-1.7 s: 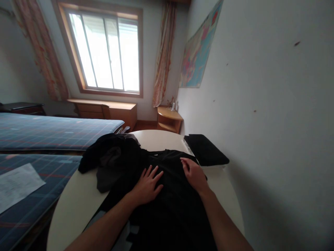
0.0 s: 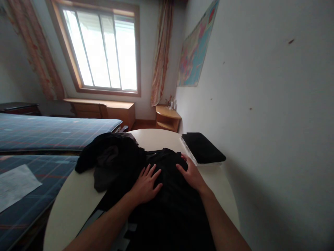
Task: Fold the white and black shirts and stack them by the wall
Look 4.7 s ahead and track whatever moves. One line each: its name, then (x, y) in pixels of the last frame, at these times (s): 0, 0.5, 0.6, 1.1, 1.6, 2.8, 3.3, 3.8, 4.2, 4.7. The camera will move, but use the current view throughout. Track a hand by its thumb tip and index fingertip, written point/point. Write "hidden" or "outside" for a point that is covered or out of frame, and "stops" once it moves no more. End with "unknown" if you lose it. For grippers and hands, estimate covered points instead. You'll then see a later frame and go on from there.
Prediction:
left hand: (162, 185)/(161, 170) (161, 184)/(160, 169) (161, 185)/(160, 168) (161, 184)/(161, 167) (159, 178)/(159, 167) (161, 182)/(163, 169) (164, 187)/(164, 172) (163, 187)/(164, 171) (162, 185)/(164, 169) (161, 184)/(163, 167)
right hand: (177, 165)/(180, 154) (180, 171)/(178, 170) (179, 174)/(177, 173) (169, 179)/(170, 167) (175, 175)/(178, 165) (195, 169)/(196, 171) (196, 171)/(191, 162) (195, 174)/(195, 165) (178, 183)/(170, 165) (176, 186)/(175, 182)

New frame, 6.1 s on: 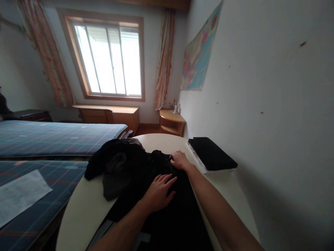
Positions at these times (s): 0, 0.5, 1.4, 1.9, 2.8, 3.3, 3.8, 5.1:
black Nike T-shirt: (164, 211) (165, 211) (168, 214) (168, 214) (167, 215) (169, 213) (171, 212) (167, 208)
left hand: (173, 193)/(177, 178) (173, 191)/(177, 178) (175, 199)/(182, 191) (174, 201)/(181, 189) (164, 184)/(170, 180) (155, 176)/(157, 167) (163, 176)/(155, 171) (140, 163)/(136, 153)
right hand: (171, 160)/(170, 159) (173, 154)/(174, 152) (172, 171)/(174, 165) (174, 160)/(178, 155) (175, 164)/(176, 160) (179, 172)/(183, 163) (180, 168)/(184, 161) (158, 167)/(160, 159)

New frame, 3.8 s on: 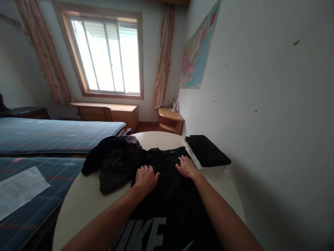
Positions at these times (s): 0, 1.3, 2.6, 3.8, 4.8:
left hand: (158, 172)/(151, 168) (136, 160)/(133, 150) (155, 169)/(158, 160) (139, 167)/(143, 165) (151, 171)/(152, 164)
right hand: (176, 164)/(180, 158) (154, 164)/(157, 156) (165, 152)/(161, 151) (151, 157)/(148, 152) (152, 156)/(153, 157)

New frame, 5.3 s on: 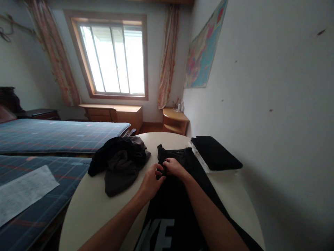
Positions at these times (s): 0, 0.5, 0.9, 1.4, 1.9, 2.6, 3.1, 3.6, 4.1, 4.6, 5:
black Nike T-shirt: (178, 206) (184, 206) (184, 205) (183, 199) (182, 203) (176, 190) (177, 190) (178, 185) (179, 188) stops
left hand: (163, 177)/(163, 171) (170, 191)/(172, 173) (175, 201)/(175, 181) (175, 202)/(176, 181) (171, 199)/(173, 179) (157, 174)/(156, 171) (154, 183)/(155, 176) (160, 199)/(165, 184) (167, 214)/(173, 197) (163, 216)/(173, 220) (177, 224)/(181, 219)

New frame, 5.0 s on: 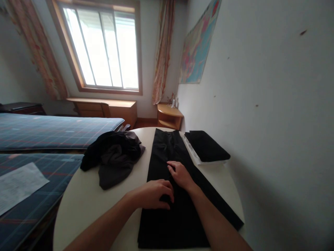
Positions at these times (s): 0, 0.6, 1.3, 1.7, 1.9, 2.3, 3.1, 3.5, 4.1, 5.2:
black Nike T-shirt: (174, 178) (174, 183) (170, 172) (167, 168) (165, 168) (162, 170) (165, 173) (166, 174) (166, 184) (167, 188)
left hand: (170, 210)/(174, 205) (167, 191)/(171, 178) (164, 183)/(163, 170) (159, 176)/(159, 165) (159, 176)/(159, 164) (159, 180)/(159, 168) (169, 199)/(175, 195) (173, 203)/(175, 204) (175, 220)/(180, 220) (176, 219)/(181, 221)
right hand: (168, 166)/(165, 163) (169, 176)/(164, 170) (191, 169)/(195, 169) (194, 170)/(195, 170) (187, 159)/(186, 156) (171, 199)/(163, 180) (174, 167)/(168, 163) (172, 163)/(168, 163) (170, 169)/(167, 167) (173, 165)/(170, 167)

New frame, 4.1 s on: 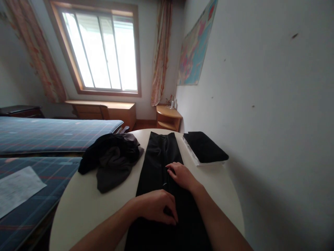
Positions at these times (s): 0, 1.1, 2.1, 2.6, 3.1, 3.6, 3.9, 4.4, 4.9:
black Nike T-shirt: (165, 185) (166, 190) (165, 190) (165, 190) (168, 203) (168, 203) (168, 203) (168, 202) (169, 209)
left hand: (173, 222)/(178, 222) (175, 221)/(179, 223) (159, 207)/(166, 207) (163, 211)/(171, 207) (166, 193)/(171, 187) (164, 190)/(167, 171) (164, 190)/(166, 171) (164, 190)/(167, 171) (164, 189)/(167, 180)
right hand: (168, 171)/(165, 168) (172, 167)/(168, 168) (165, 170)/(160, 165) (165, 171)/(162, 166) (170, 169)/(164, 165) (171, 166)/(168, 167) (173, 161)/(170, 161) (173, 160)/(171, 159) (170, 168)/(168, 168)

